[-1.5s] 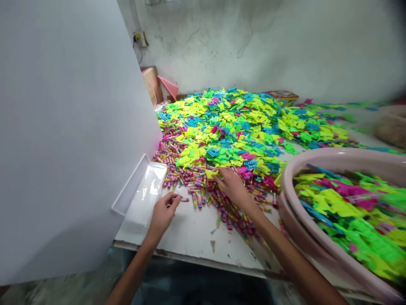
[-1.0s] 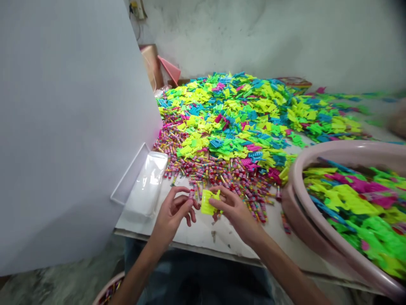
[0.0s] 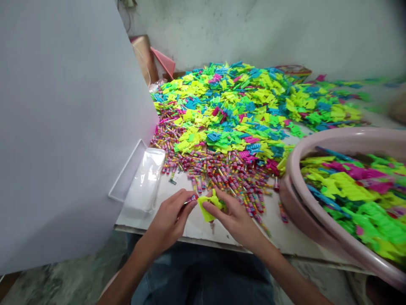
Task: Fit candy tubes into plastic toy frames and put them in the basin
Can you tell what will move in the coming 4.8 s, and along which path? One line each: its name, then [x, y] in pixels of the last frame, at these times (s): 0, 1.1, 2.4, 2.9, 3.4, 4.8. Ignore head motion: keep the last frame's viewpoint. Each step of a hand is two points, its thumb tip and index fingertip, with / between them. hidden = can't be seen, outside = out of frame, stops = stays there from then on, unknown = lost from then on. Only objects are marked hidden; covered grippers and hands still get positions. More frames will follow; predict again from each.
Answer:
yellow plastic toy frame: [209, 206] [205, 216] hidden hidden hidden hidden
pink-capped candy tube: [192, 199] [195, 207] hidden hidden hidden hidden
yellow plastic toy frame: hidden hidden hidden [224, 145] [220, 160] [218, 194]
pink-capped candy tube: hidden hidden hidden hidden [179, 169] [193, 191]
left hand: [195, 204]/[199, 201] [206, 226]/[195, 216] [204, 173]/[207, 164] [199, 166]/[198, 166] [188, 163]/[185, 166] [199, 191]/[202, 185]
right hand: [203, 203]/[205, 204] [200, 208]/[204, 214] [231, 156]/[226, 148] [226, 145]/[225, 144] [216, 161]/[214, 162] [215, 187]/[218, 204]

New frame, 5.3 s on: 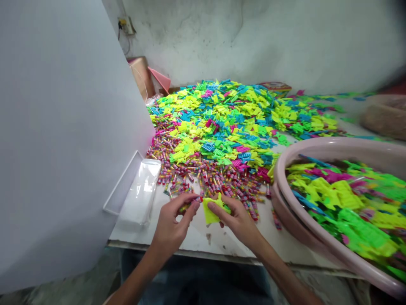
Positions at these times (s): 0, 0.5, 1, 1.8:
yellow plastic toy frame: [213, 209] [213, 212] [209, 220] [204, 229]
pink-capped candy tube: [192, 202] [191, 204] [191, 208] [187, 220]
left hand: [197, 202]/[199, 197] [197, 204]/[199, 197] [191, 215]/[201, 204] [185, 229]/[196, 216]
right hand: [208, 203]/[209, 212] [209, 205]/[213, 217] [203, 209]/[207, 221] [197, 218]/[200, 231]

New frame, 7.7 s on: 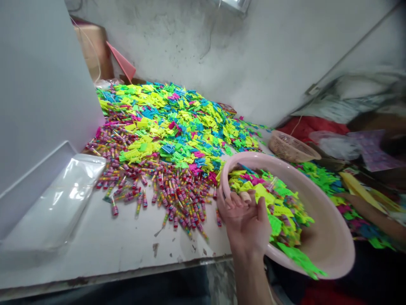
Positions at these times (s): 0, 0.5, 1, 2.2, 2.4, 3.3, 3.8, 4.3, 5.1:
green plastic toy frame: hidden hidden hidden [168, 193] [170, 203] [163, 216] [165, 220] [147, 229] [156, 220]
pink-capped candy tube: hidden hidden hidden [135, 185] [136, 200] [127, 206] [131, 215] [121, 222] [145, 216]
right hand: [263, 195]/[253, 193] [262, 195]/[253, 193] [216, 191]/[208, 189] [170, 190]/[167, 182] [166, 200]/[165, 198] [158, 212]/[160, 218] [157, 220]/[158, 220] [141, 223]/[142, 227] [152, 210]/[150, 216]

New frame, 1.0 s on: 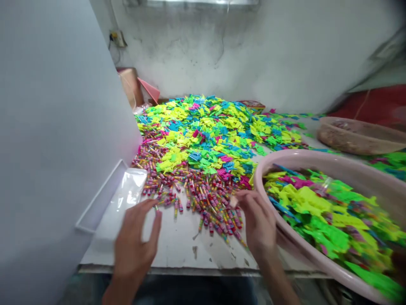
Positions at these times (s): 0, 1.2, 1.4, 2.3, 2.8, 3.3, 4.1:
green plastic toy frame: hidden [201, 199] [204, 207] [200, 219] [201, 223] [187, 230] [193, 224]
pink-capped candy tube: hidden [173, 193] [176, 205] [170, 209] [174, 217] [166, 223] [183, 219]
right hand: [248, 196]/[240, 195] [202, 196]/[199, 189] [200, 205]/[199, 204] [194, 215]/[197, 222] [195, 222]/[196, 223] [182, 225]/[182, 229] [189, 214]/[187, 220]

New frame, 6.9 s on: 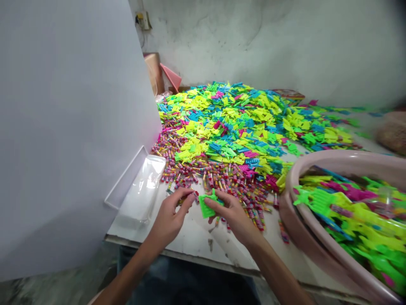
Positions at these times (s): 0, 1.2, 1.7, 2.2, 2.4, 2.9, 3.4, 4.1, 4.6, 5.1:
green plastic toy frame: [209, 205] [202, 210] [203, 215] hidden hidden hidden hidden hidden hidden hidden
pink-capped candy tube: [190, 196] [190, 202] [193, 211] hidden hidden hidden hidden hidden hidden hidden
green plastic toy frame: hidden hidden hidden hidden hidden [218, 149] [212, 190] [207, 204] [212, 210] [212, 217]
pink-capped candy tube: hidden hidden hidden hidden [176, 205] [170, 200] [181, 193] [188, 202] [192, 201] [195, 205]
left hand: [193, 196]/[196, 195] [205, 226]/[193, 201] [205, 228]/[195, 219] [177, 200]/[176, 193] [176, 201]/[177, 192] [172, 198]/[174, 195] [182, 192]/[182, 189] [197, 203]/[197, 194] [199, 201]/[201, 201] [200, 206]/[205, 206]
right hand: [206, 198]/[204, 202] [198, 200]/[198, 204] [199, 207]/[198, 210] [318, 186]/[270, 173] [238, 175]/[227, 173] [213, 151]/[212, 150] [209, 187]/[204, 186] [210, 209]/[202, 198] [207, 210]/[208, 212] [208, 213]/[210, 220]

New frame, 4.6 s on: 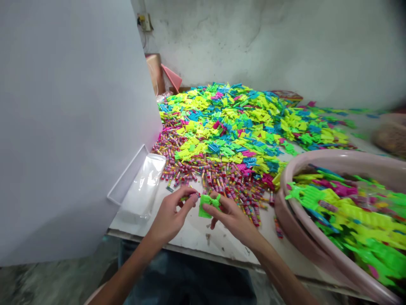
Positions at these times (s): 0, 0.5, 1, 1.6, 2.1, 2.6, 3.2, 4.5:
green plastic toy frame: [209, 205] [209, 210] [202, 218] [201, 222] [200, 211] hidden hidden hidden
pink-capped candy tube: [190, 197] [193, 199] [191, 206] [191, 210] [192, 207] hidden hidden hidden
yellow plastic toy frame: hidden hidden hidden hidden hidden hidden [212, 157] [208, 198]
pink-capped candy tube: hidden hidden hidden hidden hidden hidden [166, 179] [191, 193]
left hand: [196, 196]/[199, 196] [198, 201]/[202, 201] [194, 214]/[194, 206] [206, 237]/[192, 218] [205, 226]/[194, 214] [178, 184]/[176, 180] [170, 181]/[169, 177] [190, 187]/[188, 202]
right hand: [204, 205]/[206, 207] [205, 207]/[207, 214] [198, 209]/[197, 216] [196, 214]/[197, 219] [202, 212]/[200, 214] [311, 188]/[264, 174] [212, 159]/[210, 157] [201, 196]/[202, 198]

